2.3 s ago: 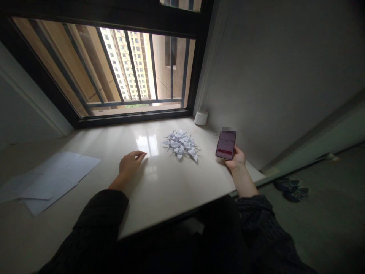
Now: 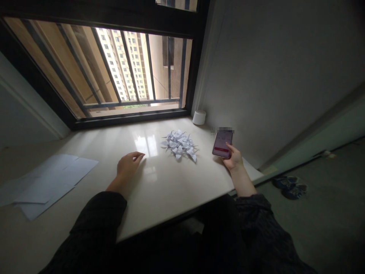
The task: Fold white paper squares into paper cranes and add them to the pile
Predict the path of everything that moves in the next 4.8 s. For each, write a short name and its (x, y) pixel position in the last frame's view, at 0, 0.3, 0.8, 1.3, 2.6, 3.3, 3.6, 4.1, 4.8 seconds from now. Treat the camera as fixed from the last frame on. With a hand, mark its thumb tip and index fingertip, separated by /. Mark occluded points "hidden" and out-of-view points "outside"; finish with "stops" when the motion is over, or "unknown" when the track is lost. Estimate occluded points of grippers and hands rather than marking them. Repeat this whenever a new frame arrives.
smartphone in a white case: (223, 142) (231, 136) (222, 148) (224, 154) stops
white paper square: (56, 172) (56, 172) (56, 172) (56, 172) (129, 148) (133, 148) stops
left hand: (143, 156)/(144, 156) (143, 156)/(143, 156) (144, 156)/(143, 157) (96, 164)/(93, 160) (130, 148)/(126, 144) (125, 148)/(124, 146) (126, 148)/(127, 146) stops
right hand: (226, 144)/(225, 141) (229, 144)/(231, 140) (218, 153)/(218, 149) (217, 157)/(216, 151) (133, 151)/(135, 151) (137, 148)/(139, 148) (138, 147)/(139, 143) stops

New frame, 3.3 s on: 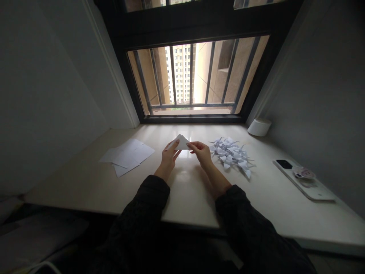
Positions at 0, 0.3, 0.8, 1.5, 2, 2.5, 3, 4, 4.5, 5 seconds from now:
white paper square: (182, 143) (183, 143) (183, 145) (183, 145) (182, 148) (186, 145) (188, 145) (173, 140) (183, 143) (186, 142)
left hand: (179, 141)/(177, 140) (179, 142)/(179, 140) (181, 142)/(177, 137) (181, 142)/(179, 138) (182, 144)/(179, 142) (182, 143)/(180, 143) (183, 144)/(182, 144) (167, 139)/(165, 141) (178, 142)/(178, 145) (183, 143)/(182, 142)

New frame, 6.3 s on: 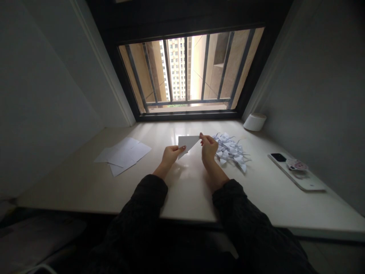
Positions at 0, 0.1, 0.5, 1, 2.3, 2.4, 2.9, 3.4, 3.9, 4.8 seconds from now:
white paper square: (186, 143) (186, 142) (183, 141) (181, 139) (176, 142) (175, 142) (174, 142) (176, 140) (181, 138) (183, 145)
left hand: (186, 146)/(186, 150) (186, 146)/(186, 149) (182, 146)/(181, 150) (178, 143)/(171, 135) (163, 135)/(165, 137) (162, 135)/(164, 136) (159, 138)/(163, 137) (153, 135)/(156, 134) (178, 141)/(173, 131) (179, 142)/(179, 142)
right hand: (203, 133)/(199, 139) (202, 133)/(199, 140) (199, 132)/(200, 131) (184, 146)/(187, 150) (175, 150)/(177, 155) (175, 151)/(177, 155) (175, 150)/(176, 154) (179, 148)/(180, 152) (183, 146)/(183, 146) (188, 139)/(190, 134)

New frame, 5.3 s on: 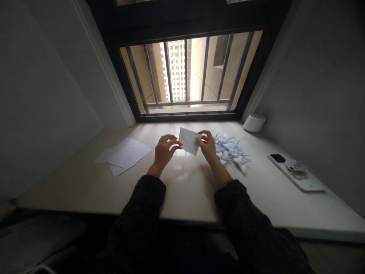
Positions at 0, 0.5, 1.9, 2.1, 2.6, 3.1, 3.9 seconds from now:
white paper square: (189, 141) (188, 141) (181, 139) (182, 136) (182, 133) (181, 134) (178, 140)
left hand: (179, 146)/(181, 144) (180, 148)/(181, 145) (169, 139)/(168, 140) (168, 139)/(168, 139) (168, 138)/(167, 136) (169, 138)/(166, 139) (176, 139)/(172, 133)
right hand: (197, 139)/(198, 135) (198, 139)/(195, 135) (193, 141)/(192, 140) (194, 140)/(193, 141) (194, 136)/(193, 137) (194, 136)/(194, 136) (186, 142)/(187, 135)

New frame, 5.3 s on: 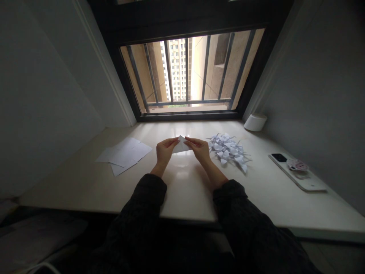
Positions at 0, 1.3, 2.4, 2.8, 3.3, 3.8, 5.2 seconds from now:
white paper square: (181, 145) (185, 141) (183, 142) (179, 142) (180, 143) (184, 136) (185, 139)
left hand: (180, 141)/(178, 138) (180, 141)/(177, 139) (177, 139)/(177, 141) (174, 138)/(174, 140) (173, 137)/(174, 144) (184, 144)/(183, 144) (186, 146)/(185, 148)
right hand: (185, 142)/(186, 138) (182, 142)/(182, 145) (181, 144)/(182, 146) (182, 144)/(181, 147) (181, 146)/(182, 150) (186, 142)/(187, 145) (197, 135)/(197, 139)

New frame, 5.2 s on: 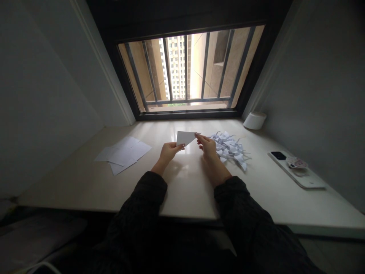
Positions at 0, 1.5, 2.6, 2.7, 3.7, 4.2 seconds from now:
left hand: (186, 145)/(184, 147) (182, 142)/(181, 142) (168, 135)/(168, 139) (167, 134)/(168, 138) (166, 135)/(168, 138) (167, 135)/(166, 131)
right hand: (197, 134)/(196, 138) (184, 141)/(184, 141) (181, 143)/(181, 144) stops

